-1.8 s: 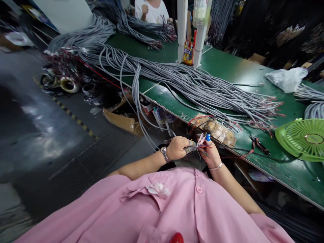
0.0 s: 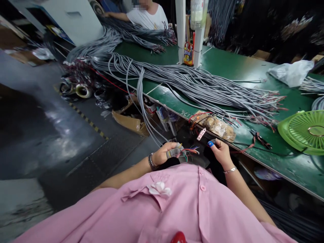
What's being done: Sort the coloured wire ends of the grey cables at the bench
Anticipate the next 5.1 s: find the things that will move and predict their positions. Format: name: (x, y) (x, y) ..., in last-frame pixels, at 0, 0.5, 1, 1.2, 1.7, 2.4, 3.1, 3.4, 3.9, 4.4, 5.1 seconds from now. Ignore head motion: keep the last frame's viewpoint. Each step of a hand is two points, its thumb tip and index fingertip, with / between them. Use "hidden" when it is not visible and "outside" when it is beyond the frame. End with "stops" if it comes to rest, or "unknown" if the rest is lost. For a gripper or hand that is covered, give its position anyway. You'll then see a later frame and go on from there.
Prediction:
grey cable with coloured wire ends: hidden hidden hidden hidden hidden hidden hidden hidden hidden (188, 95) (171, 108)
left hand: (180, 152)/(180, 158) (191, 149)/(191, 146) (193, 146)/(193, 144) (193, 146)/(193, 144) (190, 149)/(190, 149) (185, 150)/(187, 145) (192, 150)/(192, 148) (184, 154)/(185, 152) (189, 119)/(193, 113) (191, 86)/(188, 95) (204, 168)/(201, 166)
right hand: (209, 143)/(211, 147) (204, 134)/(200, 139) (206, 131)/(203, 138) (206, 129)/(201, 137) (210, 130)/(201, 137) (206, 130)/(203, 136) (205, 129)/(201, 135) (210, 132)/(202, 137) (206, 140)/(201, 147) (208, 148)/(206, 152) (201, 146)/(202, 151)

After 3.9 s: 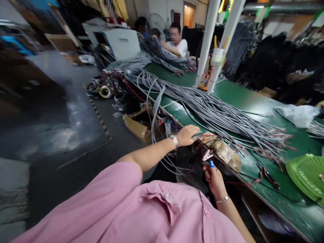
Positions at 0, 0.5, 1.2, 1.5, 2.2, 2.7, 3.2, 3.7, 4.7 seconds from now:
grey cable with coloured wire ends: hidden (200, 117) (185, 126) (180, 130) (168, 129) stops
left hand: (198, 138)/(202, 133) (204, 110)/(200, 117) (207, 193)/(204, 189) (201, 176)/(198, 182) (188, 176)/(186, 175) (184, 171)/(183, 174) (189, 171)/(190, 166) (182, 160)/(182, 158) (189, 179)/(193, 160)
right hand: (211, 162)/(205, 169) (211, 171)/(209, 175) (204, 168)/(204, 174) (205, 170)/(204, 174) (187, 168)/(188, 165) (192, 161)/(191, 160) (192, 164)/(195, 159) (193, 165)/(194, 162) (197, 162)/(200, 167)

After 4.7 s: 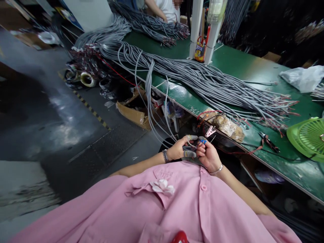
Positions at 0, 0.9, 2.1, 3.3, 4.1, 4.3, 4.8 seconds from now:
grey cable with coloured wire ends: (166, 110) (166, 109) (157, 103) stops
left hand: (195, 156)/(197, 138) (187, 145)/(189, 143) (202, 139)/(200, 140) (198, 150)/(196, 152) (199, 145)/(198, 146) (202, 141)/(201, 143) (202, 145)/(198, 146)
right hand: (201, 139)/(204, 144) (200, 141)/(203, 144) (216, 130)/(209, 136) (219, 130)/(210, 136) (216, 129)/(211, 136) (214, 129)/(210, 135) (218, 128)/(209, 134)

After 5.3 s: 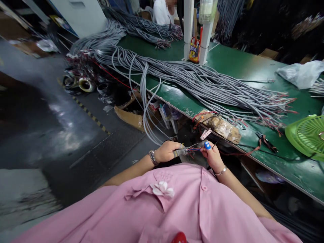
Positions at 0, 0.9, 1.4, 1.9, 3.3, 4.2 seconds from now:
grey cable with coloured wire ends: (145, 110) (151, 109) (153, 106) (154, 104) (155, 105) (155, 107)
left hand: (184, 153)/(184, 153) (188, 140)/(188, 140) (197, 139)/(196, 140) (199, 143)/(198, 144) (194, 150)/(193, 150) (189, 163)/(189, 161)
right hand: (204, 143)/(201, 148) (213, 136)/(207, 146) (211, 130)/(207, 137) (211, 129)/(208, 137) (209, 131)/(206, 136) (214, 134)/(207, 140)

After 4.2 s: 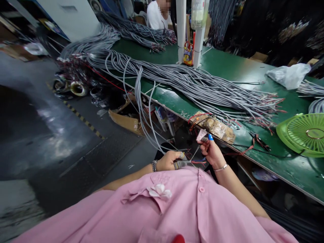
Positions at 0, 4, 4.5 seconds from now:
left hand: (186, 165)/(186, 163) (175, 154)/(176, 158) (179, 155)/(179, 161)
right hand: (209, 135)/(203, 141) (226, 139)/(224, 136) (186, 149)/(186, 146)

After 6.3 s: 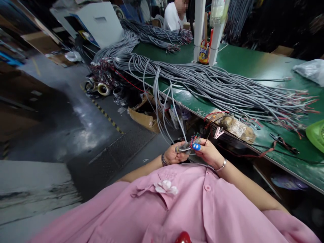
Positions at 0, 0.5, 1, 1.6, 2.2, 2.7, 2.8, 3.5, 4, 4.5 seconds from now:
left hand: (186, 149)/(188, 150) (195, 157)/(194, 157) (194, 150)/(194, 150) (197, 153)/(195, 152) (188, 141)/(188, 142) (188, 146)/(192, 146) (189, 145)/(193, 145) (192, 151)/(193, 153) (197, 160)/(198, 160) (199, 155)/(196, 155)
right hand: (194, 146)/(192, 146) (197, 144)/(200, 146) (214, 144)/(212, 149) (208, 148)/(209, 142) (219, 157)/(215, 146) (201, 155)/(201, 142) (200, 156)/(199, 141) (201, 160)/(195, 148) (208, 150)/(211, 156) (209, 158)/(211, 160)

